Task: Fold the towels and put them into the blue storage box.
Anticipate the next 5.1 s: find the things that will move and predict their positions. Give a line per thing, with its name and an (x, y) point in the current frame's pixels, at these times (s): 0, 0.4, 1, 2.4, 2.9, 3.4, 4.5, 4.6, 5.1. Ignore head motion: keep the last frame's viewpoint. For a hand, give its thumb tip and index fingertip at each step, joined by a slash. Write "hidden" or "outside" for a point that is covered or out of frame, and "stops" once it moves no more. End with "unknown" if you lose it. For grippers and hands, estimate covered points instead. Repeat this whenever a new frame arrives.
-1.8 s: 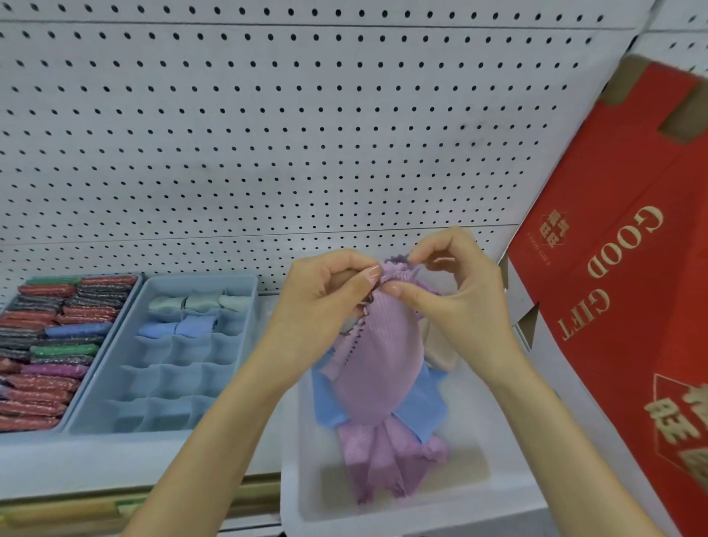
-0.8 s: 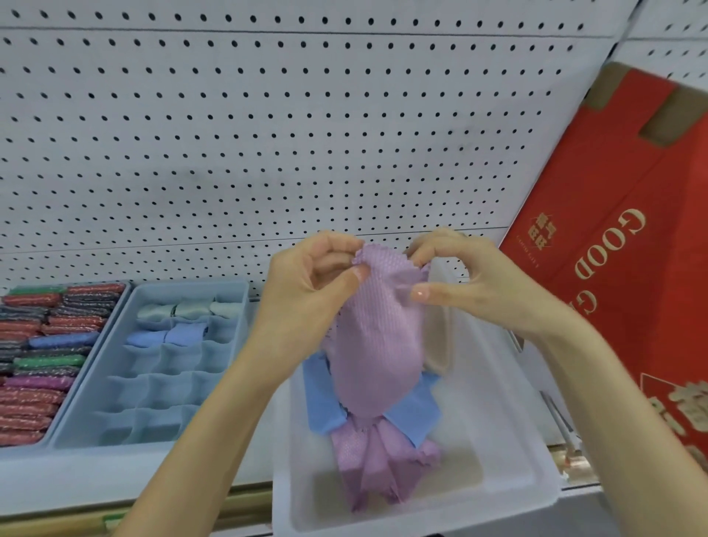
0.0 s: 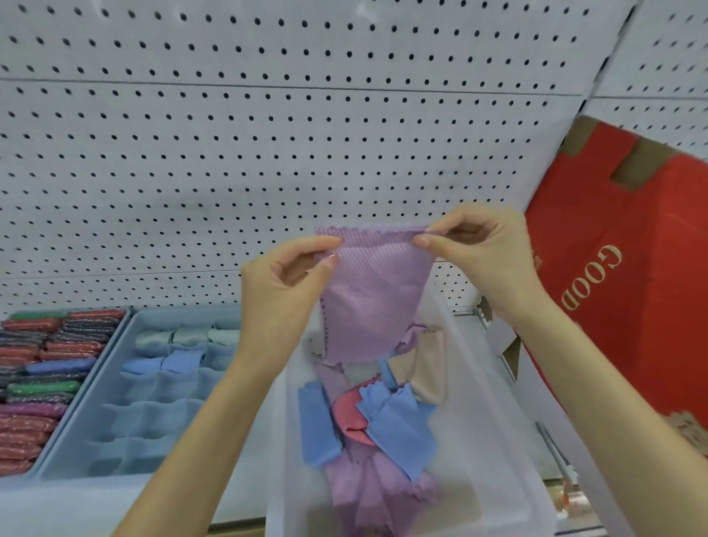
purple towel: (371, 291) (402, 288) (397, 301) (408, 311) (401, 328) (371, 303) (389, 360) (394, 356) (420, 372)
left hand: (330, 259)/(343, 243) (353, 229)/(344, 209) (358, 253)/(368, 260) (404, 216)/(440, 225) (419, 297)/(437, 257) (384, 261)/(408, 230) (388, 317)/(373, 298) (389, 326)/(388, 310) (406, 339)/(404, 342)
right hand: (414, 240)/(426, 236) (436, 199)/(453, 192) (444, 258)/(446, 259) (410, 201)/(430, 211) (441, 216)/(408, 245) (387, 308)/(367, 320) (409, 313)/(425, 292) (407, 328)/(416, 307) (428, 334)/(423, 328)

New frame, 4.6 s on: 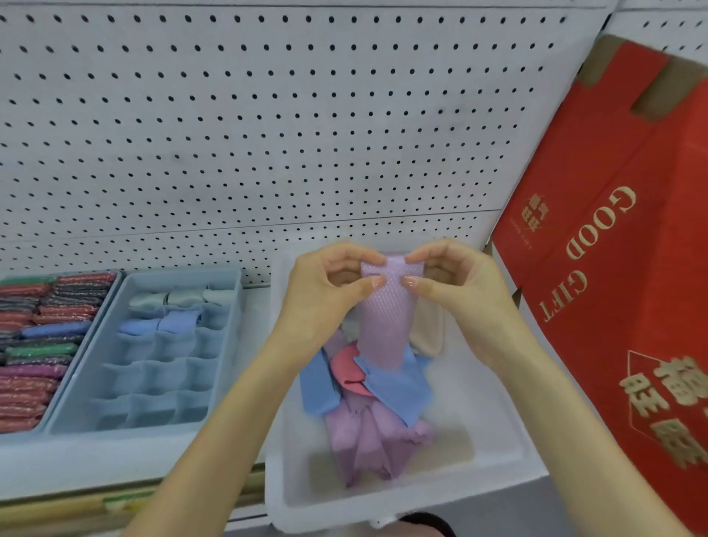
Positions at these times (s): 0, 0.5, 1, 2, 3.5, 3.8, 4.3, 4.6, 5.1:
purple towel: (387, 310) (415, 326) (426, 350) (296, 372) (50, 375) (100, 371) (195, 304) (206, 317) (212, 320)
left hand: (382, 280)/(380, 263) (401, 293)/(398, 296) (433, 335)/(418, 315) (291, 375)/(290, 350) (55, 370)/(84, 372) (86, 377)/(102, 356) (85, 336)/(99, 336) (84, 336)/(108, 348) (109, 317)/(128, 328)
right hand: (401, 281)/(410, 258) (424, 287)/(418, 280) (439, 276)/(432, 274) (303, 382)/(298, 339) (52, 393)/(34, 391) (92, 372)/(105, 366) (202, 307)/(208, 301) (210, 311)/(214, 314) (212, 283)/(224, 294)

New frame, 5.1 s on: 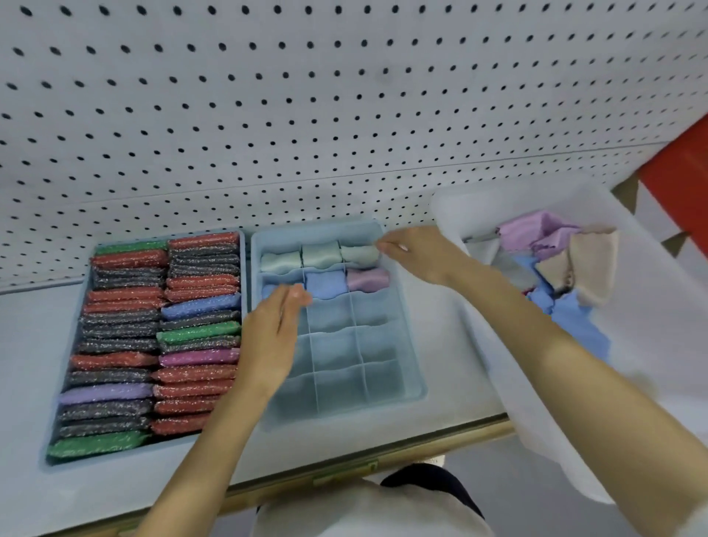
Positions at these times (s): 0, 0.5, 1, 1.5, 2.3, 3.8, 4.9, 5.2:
blue towel: (535, 308) (535, 308) (507, 323) (689, 277) outside outside (656, 344) (624, 353)
left hand: (293, 290)/(314, 300) (525, 310)/(534, 315) (505, 301)/(506, 296) (681, 261)/(669, 253) outside outside (591, 312)/(604, 302) (561, 316)/(563, 318)
right hand: (383, 241)/(385, 252) (535, 329)/(528, 330) (494, 320)/(510, 321) (684, 292)/(670, 254) outside/(704, 261) outside/(707, 278) (628, 299)/(609, 267) (576, 323)/(581, 306)

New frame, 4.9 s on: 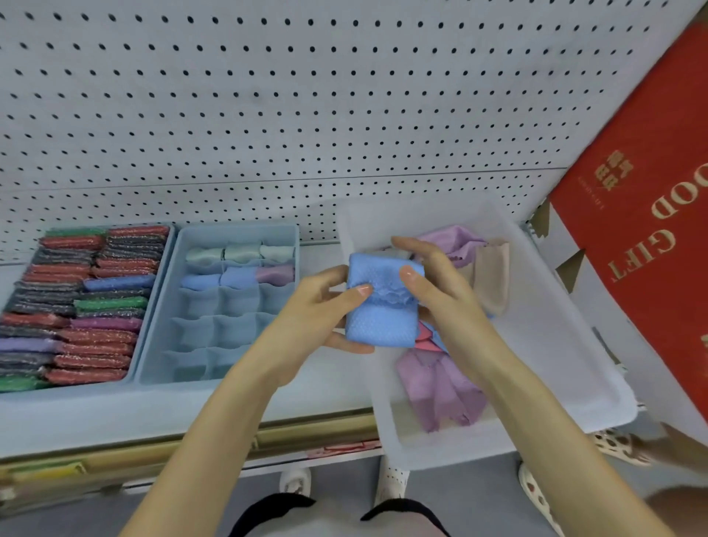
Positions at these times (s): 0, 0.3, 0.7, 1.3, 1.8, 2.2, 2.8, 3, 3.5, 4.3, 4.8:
blue towel: (383, 300) (362, 305) (305, 339) (167, 369) (179, 301) (189, 299) (192, 308) (184, 310) (191, 310) stops
blue towel: (436, 335) (436, 335) (436, 335) (436, 335) (436, 335) (436, 335) (436, 335) (436, 335) (436, 335) (460, 323) (507, 265)
left hand: (370, 283)/(385, 276) (334, 282)/(358, 290) (292, 316)/(315, 324) (134, 358)/(174, 349) (111, 322)/(113, 322) (96, 320)/(142, 315) (107, 318)/(140, 316) (99, 316)/(138, 315) (286, 302)/(299, 301) (424, 299)/(424, 301) (519, 262)/(518, 263)
right hand: (390, 271)/(391, 248) (365, 294)/(363, 278) (340, 340)/(296, 326) (179, 371)/(167, 350) (186, 305)/(190, 303) (191, 295)/(192, 285) (192, 301)/(199, 305) (182, 295)/(185, 308) (348, 297)/(331, 295) (468, 317)/(482, 316) (524, 271)/(522, 260)

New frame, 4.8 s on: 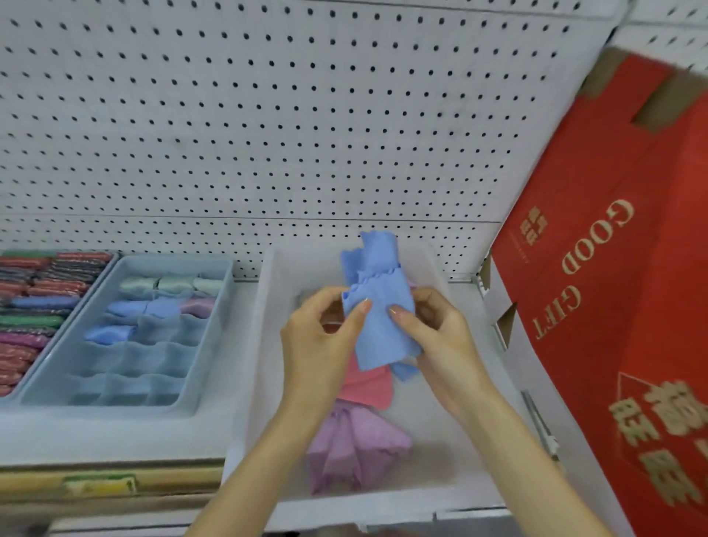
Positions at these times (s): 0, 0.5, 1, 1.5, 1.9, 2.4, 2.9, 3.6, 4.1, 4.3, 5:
blue towel: (379, 307) (364, 350) (364, 368) (358, 339) (394, 334) (383, 338) (372, 329) (383, 318) (402, 385) (416, 359) (387, 300)
left hand: (367, 302)/(366, 303) (353, 273)/(367, 287) (333, 276)/(322, 303) (333, 268)/(359, 253) (380, 310)/(391, 273) (369, 293)/(332, 298) (364, 277)/(346, 277) (333, 260)/(330, 268) (409, 128)/(422, 190) (274, 93)/(373, 185) (420, 152)/(412, 184)
right hand: (384, 313)/(393, 302) (392, 336)/(398, 294) (401, 327)/(429, 322) (404, 289)/(412, 284) (410, 281)/(429, 275) (423, 276)/(433, 270) (423, 279)/(448, 273) (438, 258)/(435, 256) (447, 207)/(424, 210) (423, 209)/(420, 205) (476, 204)/(465, 195)

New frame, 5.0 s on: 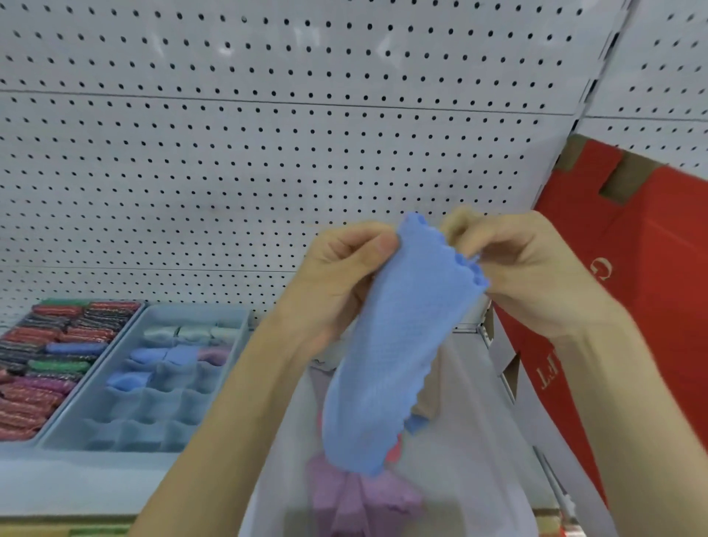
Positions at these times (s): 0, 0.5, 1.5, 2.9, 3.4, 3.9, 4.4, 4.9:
blue towel: (393, 343) (392, 329) (388, 361) (400, 333) (411, 349) (395, 350) (389, 369) (367, 374)
left hand: (416, 230)/(411, 252) (434, 260)/(432, 272) (398, 317)/(418, 311) (396, 325)/(391, 308) (404, 335)/(412, 334) (387, 336)/(385, 342) (377, 357)/(384, 348) (349, 359)/(364, 365)
right hand: (457, 271)/(449, 263) (394, 244)/(406, 225) (422, 280)/(402, 303) (404, 301)/(404, 282) (412, 308)/(427, 281) (404, 345)/(410, 348) (389, 369)/(383, 359) (370, 367)/(362, 357)

